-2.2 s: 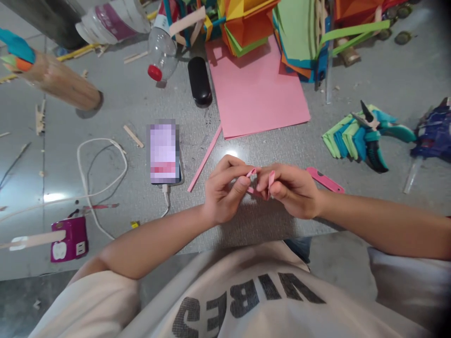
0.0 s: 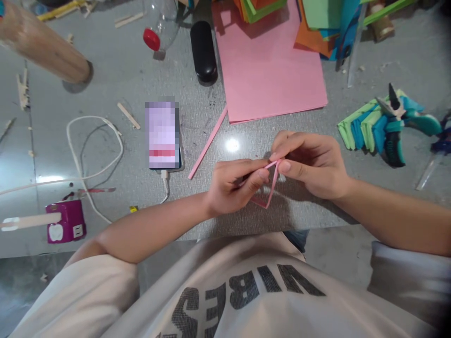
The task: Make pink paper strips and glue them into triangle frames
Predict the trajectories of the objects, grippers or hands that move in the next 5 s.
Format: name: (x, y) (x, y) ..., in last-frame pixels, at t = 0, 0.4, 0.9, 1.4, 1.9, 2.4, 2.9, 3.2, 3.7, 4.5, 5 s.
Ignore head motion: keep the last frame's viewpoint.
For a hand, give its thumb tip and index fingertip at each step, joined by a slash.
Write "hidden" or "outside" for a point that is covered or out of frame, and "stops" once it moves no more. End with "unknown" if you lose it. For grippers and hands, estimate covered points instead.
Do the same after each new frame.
pink paper triangle frame: (266, 186) (265, 192) (265, 191) (265, 190) (266, 189) (270, 145) (273, 140) (277, 141) (276, 137) (272, 145) (270, 146)
left hand: (269, 178)/(281, 172) (273, 182)/(277, 173) (272, 178)/(276, 173) (272, 174)/(274, 173) (275, 175)/(274, 173) (229, 139)/(242, 137) (245, 135)/(242, 147) (244, 140)/(243, 153) (270, 169)/(265, 157) (279, 186)/(256, 175) (275, 182)/(254, 173)
right hand: (278, 172)/(275, 165) (276, 165)/(274, 164) (278, 163)/(273, 162) (276, 161)/(269, 162) (279, 164)/(273, 163) (315, 109)/(307, 118) (321, 105)/(314, 111) (319, 104)/(315, 110) (319, 105)/(316, 111) (317, 113)/(310, 123) (316, 120)/(313, 122)

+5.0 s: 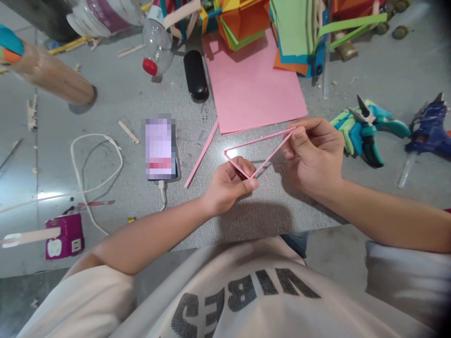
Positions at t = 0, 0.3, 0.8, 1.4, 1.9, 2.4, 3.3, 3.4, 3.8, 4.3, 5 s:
pink paper triangle frame: (256, 154) (261, 147) (253, 200) (256, 208) (255, 193) (269, 189) (311, 168) (318, 144) (316, 129) (309, 136) (315, 166)
left hand: (263, 187)/(245, 179) (249, 178)/(234, 150) (255, 179)/(252, 176) (260, 181)/(256, 171) (256, 167)/(248, 162) (251, 159)/(247, 160) (244, 163)/(240, 173) (244, 165)/(241, 175) (251, 173)/(250, 178) (262, 185)/(249, 175) (254, 172)/(253, 176)
right hand: (292, 131)/(292, 132) (296, 119)/(292, 127) (256, 173)/(259, 175) (250, 171)/(256, 177) (252, 163)/(253, 159) (250, 168)/(248, 165) (263, 175)/(263, 171) (263, 173)/(262, 170) (263, 170)/(262, 167) (260, 173)/(258, 171) (258, 187)/(252, 166)

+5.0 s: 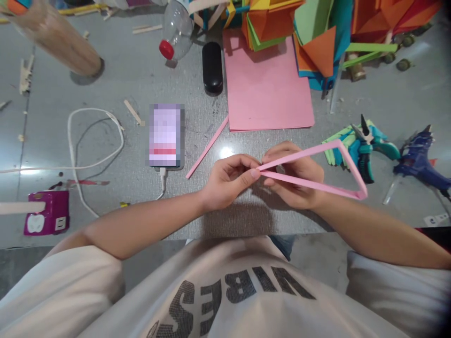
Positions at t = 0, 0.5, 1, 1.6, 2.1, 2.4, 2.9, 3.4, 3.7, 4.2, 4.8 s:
pink paper triangle frame: (321, 171) (276, 144) (283, 148) (281, 160) (302, 182) (306, 177) (302, 170) (293, 158) (289, 155) stops
left hand: (262, 170)/(258, 174) (245, 155)/(241, 165) (241, 148)/(243, 155) (240, 154)/(243, 173) (258, 165)/(252, 178) (256, 165)/(248, 185) (250, 170)/(243, 192) (254, 174)/(258, 173) (252, 172)/(257, 172) (251, 171)/(255, 177) (252, 172)/(257, 173)
right hand: (261, 185)/(260, 164) (286, 127)/(289, 126) (301, 157)/(292, 129) (262, 169)/(264, 151) (258, 171)/(257, 173) (258, 173)/(256, 176) (262, 193)/(255, 183) (259, 179)/(252, 176) (258, 176)/(253, 175) stops

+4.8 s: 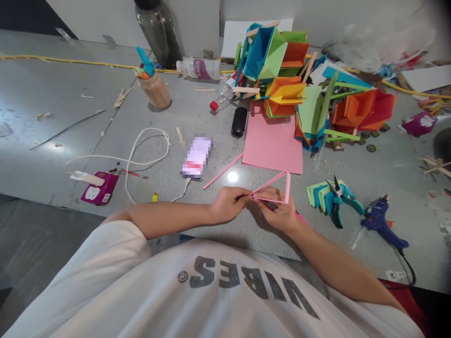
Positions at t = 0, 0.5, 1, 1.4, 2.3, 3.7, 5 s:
pink paper triangle frame: (276, 190) (272, 193) (273, 196) (273, 202) (272, 206) (264, 151) (264, 151)
pink paper strip: (223, 171) (223, 171) (223, 171) (223, 171) (223, 171) (200, 189) (274, 203)
left hand: (251, 196)/(255, 198) (248, 195)/(253, 199) (248, 196)/(252, 201) (250, 198)/(252, 201) (250, 201)/(252, 205) (166, 216)/(168, 216) (256, 175)/(252, 172)
right hand: (256, 199)/(253, 198) (253, 202)/(250, 198) (252, 204)/(248, 199) (257, 209)/(255, 201) unknown

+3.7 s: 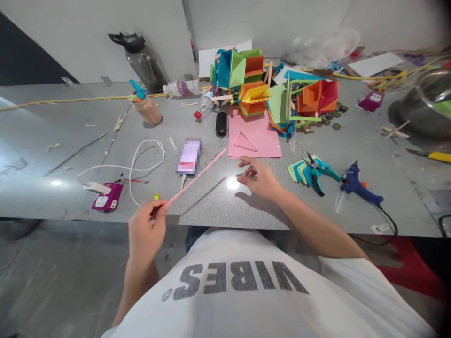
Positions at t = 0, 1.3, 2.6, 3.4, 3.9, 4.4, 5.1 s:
pink paper strip: (194, 179) (254, 176) (243, 174) (244, 170) (239, 169) (241, 176) (239, 175)
left hand: (167, 205)/(170, 206) (238, 159)/(237, 160) (240, 163)/(236, 157) (241, 171)/(243, 163) (240, 167)/(244, 158) (236, 165)/(246, 167) (233, 160)/(233, 164)
right hand: (238, 177)/(238, 161) (250, 178)/(245, 176) (245, 184)/(241, 183) (248, 179)/(246, 183) (248, 180)/(247, 186) (251, 179)/(250, 192) (246, 173)/(248, 187)

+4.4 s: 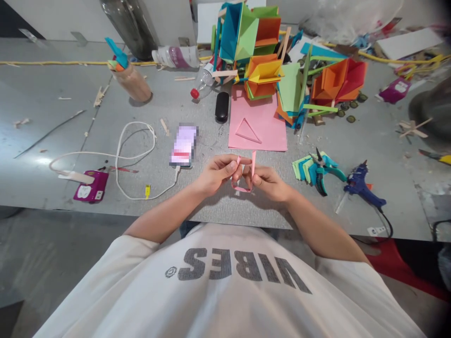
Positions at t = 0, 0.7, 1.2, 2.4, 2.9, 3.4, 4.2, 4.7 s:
pink paper strip: (244, 177) (240, 175) (240, 161) (250, 167) (242, 165) (233, 168) (227, 168) (231, 170)
left hand: (238, 162)/(249, 165) (235, 156)/(234, 159) (229, 147)/(228, 149) (243, 168)/(241, 169) (240, 159)/(239, 162) (236, 153)/(235, 155) (228, 152)/(227, 159) (230, 158)/(233, 174)
right hand: (253, 178)/(251, 191) (249, 170)/(248, 184) (248, 162)/(247, 160) (257, 158)/(259, 163) (247, 163)/(252, 172) (237, 183)/(227, 179) (237, 184)/(226, 182) (238, 185)/(229, 183)

